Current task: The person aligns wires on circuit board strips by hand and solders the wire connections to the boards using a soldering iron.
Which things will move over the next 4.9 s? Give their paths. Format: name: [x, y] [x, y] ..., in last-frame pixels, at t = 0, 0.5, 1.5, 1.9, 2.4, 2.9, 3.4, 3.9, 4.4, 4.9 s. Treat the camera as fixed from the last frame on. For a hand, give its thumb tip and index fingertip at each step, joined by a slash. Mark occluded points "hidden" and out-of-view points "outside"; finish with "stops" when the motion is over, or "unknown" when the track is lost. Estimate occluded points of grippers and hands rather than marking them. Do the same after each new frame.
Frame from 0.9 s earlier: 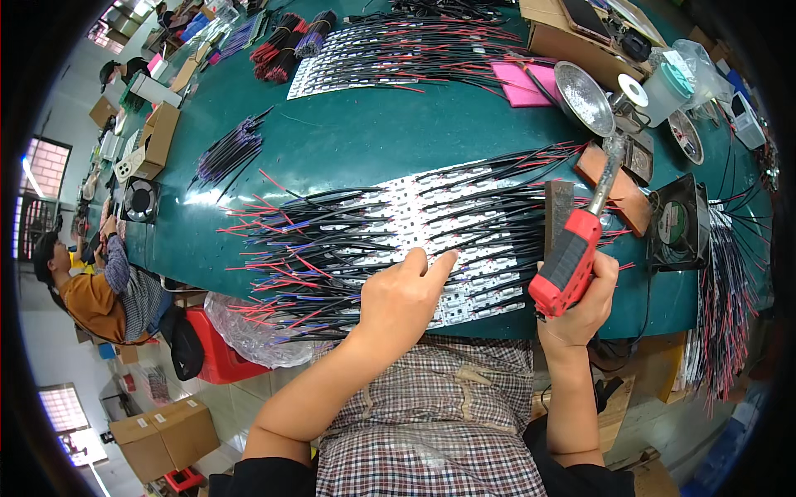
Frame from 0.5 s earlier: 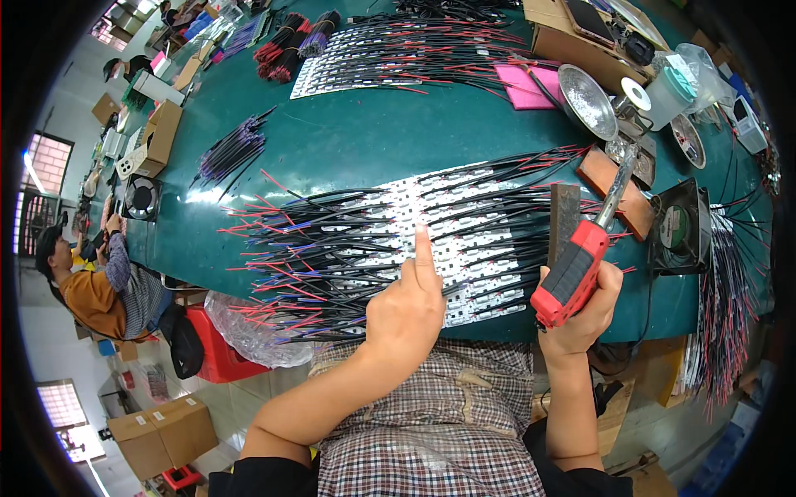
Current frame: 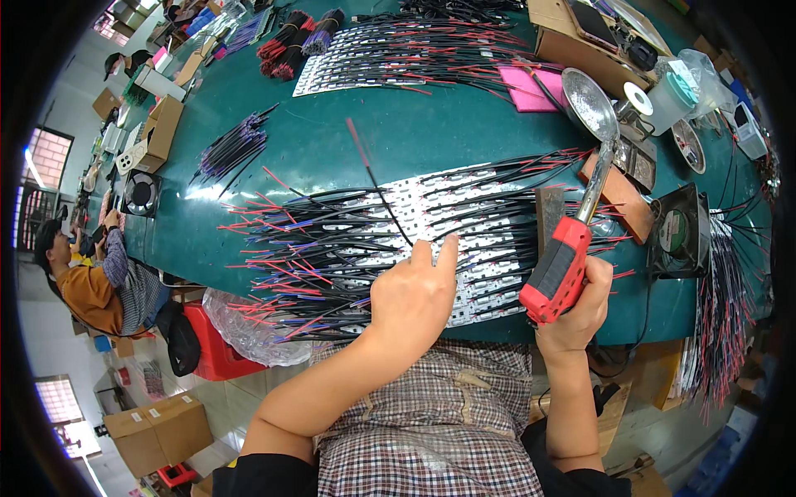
red soldering gun: [560, 261] [556, 257] [547, 258] [547, 256] [548, 254] [546, 253] [548, 250] [570, 259] [505, 224] [511, 223]
dark flat metal bar: [549, 212] [543, 212] [536, 211] [535, 209] [535, 209] [534, 209] [534, 212] [546, 221] [484, 194] [488, 193]
bunch of black wires with red tips: [485, 201] [478, 196] [376, 211] [362, 211] [367, 201] [357, 204] [329, 212] [307, 237] [306, 242] [323, 254]
left hand: [440, 278]/[448, 237] [444, 270]/[443, 232] [440, 258]/[424, 219] [445, 241]/[428, 205] [444, 226]/[437, 187] [443, 218]/[427, 180] [418, 226]/[403, 196] [373, 222]/[362, 190] [368, 228]/[359, 199] [306, 261]/[302, 219]
right hand: [547, 268]/[577, 257] [545, 268]/[575, 254] [538, 270]/[569, 253] [529, 270]/[568, 250] [531, 269]/[567, 249] [536, 268]/[567, 247] [529, 268]/[568, 245] [539, 270]/[579, 252] [496, 249]/[524, 219] [506, 254]/[528, 218]

